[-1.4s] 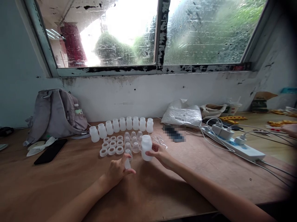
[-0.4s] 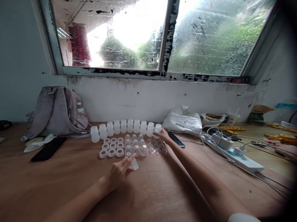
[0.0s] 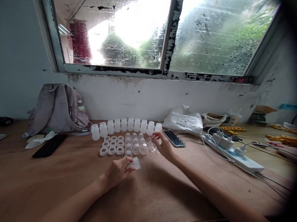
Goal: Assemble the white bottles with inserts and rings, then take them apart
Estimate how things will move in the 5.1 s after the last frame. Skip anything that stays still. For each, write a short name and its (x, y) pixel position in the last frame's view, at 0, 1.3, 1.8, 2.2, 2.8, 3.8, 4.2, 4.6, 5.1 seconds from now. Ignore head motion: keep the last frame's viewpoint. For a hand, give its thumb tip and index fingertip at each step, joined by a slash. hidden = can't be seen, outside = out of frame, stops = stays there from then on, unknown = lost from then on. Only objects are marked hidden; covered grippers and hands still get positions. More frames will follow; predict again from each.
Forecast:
white screw ring: (136, 163) (140, 171) (139, 171) (137, 170) (120, 149) (99, 142) stops
clear silicone nipple insert: hidden (140, 171) (140, 171) (142, 168) (153, 154) (154, 154) stops
left hand: (133, 168)/(132, 163) (136, 174)/(138, 166) (136, 177)/(138, 167) (134, 176)/(138, 167) (121, 154)/(121, 152) (101, 141)/(99, 138) (115, 148)/(117, 146) (119, 152)/(120, 150) (122, 153)/(121, 153)
right hand: (153, 139)/(152, 136) (143, 173)/(140, 170) (144, 173)/(138, 169) (148, 168)/(141, 165) (153, 155)/(152, 152) (159, 148)/(155, 145) (152, 155)/(147, 155) (147, 160)/(144, 160) (151, 151)/(156, 149)

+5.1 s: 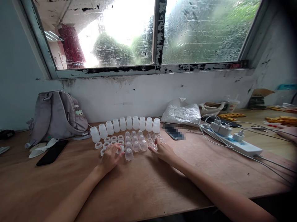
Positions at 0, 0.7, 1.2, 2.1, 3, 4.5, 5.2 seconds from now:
white screw ring: (120, 150) (133, 163) (135, 166) (134, 167) (139, 165) (134, 163) (135, 157)
clear silicone nipple insert: (155, 148) (137, 169) (138, 162) (135, 162) (137, 167) (137, 162) (140, 157)
left hand: (122, 152)/(121, 152) (134, 167)/(134, 163) (136, 171)/(138, 165) (133, 161)/(135, 164) (139, 169)/(137, 169) (133, 162)/(133, 161) (100, 131)/(92, 127)
right hand: (151, 147)/(155, 144) (141, 170)/(139, 168) (144, 162)/(138, 158) (144, 167)/(137, 160) (142, 166)/(143, 165) (140, 163)/(141, 164) (142, 157)/(140, 157)

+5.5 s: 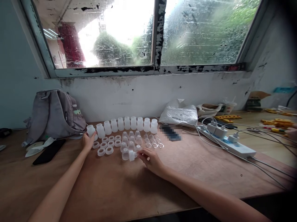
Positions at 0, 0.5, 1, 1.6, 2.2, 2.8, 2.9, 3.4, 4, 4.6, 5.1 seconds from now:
white plastic bottle: (91, 132) (121, 156) (122, 159) (123, 160) (124, 162) (126, 166) (126, 166) (125, 165) (121, 155) (125, 161) (124, 164)
white screw ring: (132, 155) (134, 152) (132, 155) (132, 158) (134, 160) (135, 163) (135, 163) (135, 164) (129, 151) (134, 157) (134, 156)
clear silicone nipple insert: (137, 155) (139, 151) (137, 154) (138, 157) (139, 159) (139, 163) (139, 163) (140, 164) (134, 149) (139, 155) (139, 153)
clear dome cap: (138, 148) (138, 148) (138, 148) (138, 148) (138, 148) (138, 148) (138, 148) (138, 151) (143, 146) (141, 154) (138, 154)
left hand: (96, 132)/(90, 132) (123, 161)/(123, 148) (124, 163)/(125, 150) (124, 166)/(126, 152) (126, 168)/(128, 153) (126, 171)/(130, 157) (126, 171)/(130, 157) (126, 172)/(129, 158) (122, 159)/(124, 148) (126, 162)/(128, 152) (127, 157)/(131, 157)
right hand: (139, 155)/(137, 155) (142, 151)/(140, 151) (141, 154)/(139, 154) (141, 154)/(141, 160) (137, 164)/(136, 154) (135, 167)/(136, 163) (135, 166)/(136, 162) (143, 152)/(137, 146) (147, 141)/(150, 147) (143, 145)/(148, 155) (141, 149)/(138, 150)

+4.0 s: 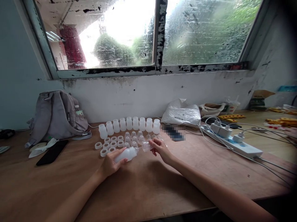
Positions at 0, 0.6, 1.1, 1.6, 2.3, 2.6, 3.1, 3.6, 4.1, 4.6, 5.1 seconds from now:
white plastic bottle: (124, 156) (129, 162) (127, 164) (128, 163) (129, 166) (130, 167) (127, 161) (95, 134) stops
white screw ring: (133, 152) (138, 157) (138, 156) (138, 158) (139, 161) (140, 163) (136, 151) (91, 128) (94, 130) stops
white screw ring: (112, 150) (112, 150) (112, 150) (112, 150) (112, 150) (112, 150) (112, 150) (112, 150) (112, 150) (113, 151) (136, 159)
clear silicone nipple insert: (137, 149) (143, 155) (142, 153) (142, 156) (141, 152) (141, 151) (140, 148) (89, 125) (93, 126) stops
clear silicone nipple insert: (151, 145) (151, 145) (151, 145) (151, 145) (151, 145) (151, 145) (151, 145) (151, 145) (151, 145) (152, 145) (145, 152)
clear dome cap: (147, 146) (145, 154) (142, 154) (142, 156) (144, 160) (145, 162) (141, 148) (89, 125) (93, 127) stops
left hand: (125, 160)/(127, 148) (130, 163)/(131, 153) (130, 157)/(134, 158) (131, 162)/(133, 155) (133, 165)/(135, 158) (134, 166)/(136, 160) (128, 154)/(133, 156) (99, 134)/(95, 132) (97, 136)/(89, 132) (115, 151)/(113, 151) (135, 165)/(136, 158)
right hand: (150, 141)/(153, 147) (146, 145)/(151, 155) (145, 149)/(141, 151) (143, 150)/(149, 160) (143, 155)/(152, 164) (143, 158)/(152, 166) (148, 144)/(147, 157) (146, 146)/(146, 157) (145, 147)/(145, 158) (152, 144)/(152, 145) (146, 152)/(147, 150)

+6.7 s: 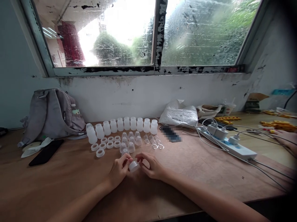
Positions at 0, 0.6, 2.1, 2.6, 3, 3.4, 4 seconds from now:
white plastic bottle: (100, 131) (100, 131) (100, 131) (99, 129) (100, 130) (106, 135) (125, 162)
white screw ring: (134, 166) (136, 162) (129, 162) (132, 155) (132, 156) (133, 154) (138, 150)
clear silicone nipple insert: (135, 162) (136, 161) (133, 161) (137, 155) (137, 156) (138, 153) (143, 149)
left hand: (132, 160)/(132, 164) (134, 161)/(136, 158) (130, 160)/(131, 158) (105, 134)/(101, 125) (103, 131)/(101, 128) (108, 134)/(108, 132) (130, 168)/(124, 149)
right hand: (143, 164)/(136, 159) (138, 160)/(138, 158) (136, 160)/(136, 162) (139, 155)/(141, 158) (139, 156)/(140, 159) (140, 154)/(141, 156) (145, 149)/(144, 149)

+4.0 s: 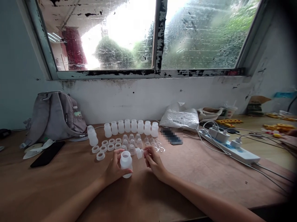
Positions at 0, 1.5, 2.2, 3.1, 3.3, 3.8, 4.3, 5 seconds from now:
white plastic bottle: (126, 165) (127, 166) (128, 167) (130, 169) (130, 170) (130, 172) (131, 168) (140, 162)
white screw ring: (139, 153) (136, 161) (137, 164) (139, 167) (139, 168) (139, 170) (139, 166) (144, 156)
clear silicone nipple insert: (143, 152) (140, 159) (141, 162) (143, 167) (143, 167) (143, 170) (143, 164) (146, 154)
left hand: (131, 171)/(125, 152) (131, 171)/(130, 158) (132, 173)/(132, 159) (133, 177)/(134, 161) (134, 178)/(135, 161) (135, 180)/(135, 162) (134, 176)/(135, 159) (126, 164)/(131, 155)
right hand: (146, 152)/(145, 152) (142, 156)/(148, 164) (142, 158)/(146, 165) (139, 176)/(137, 162) (138, 171)/(140, 168) (137, 175)/(141, 171) (139, 167)/(140, 169) (140, 169)/(139, 159)

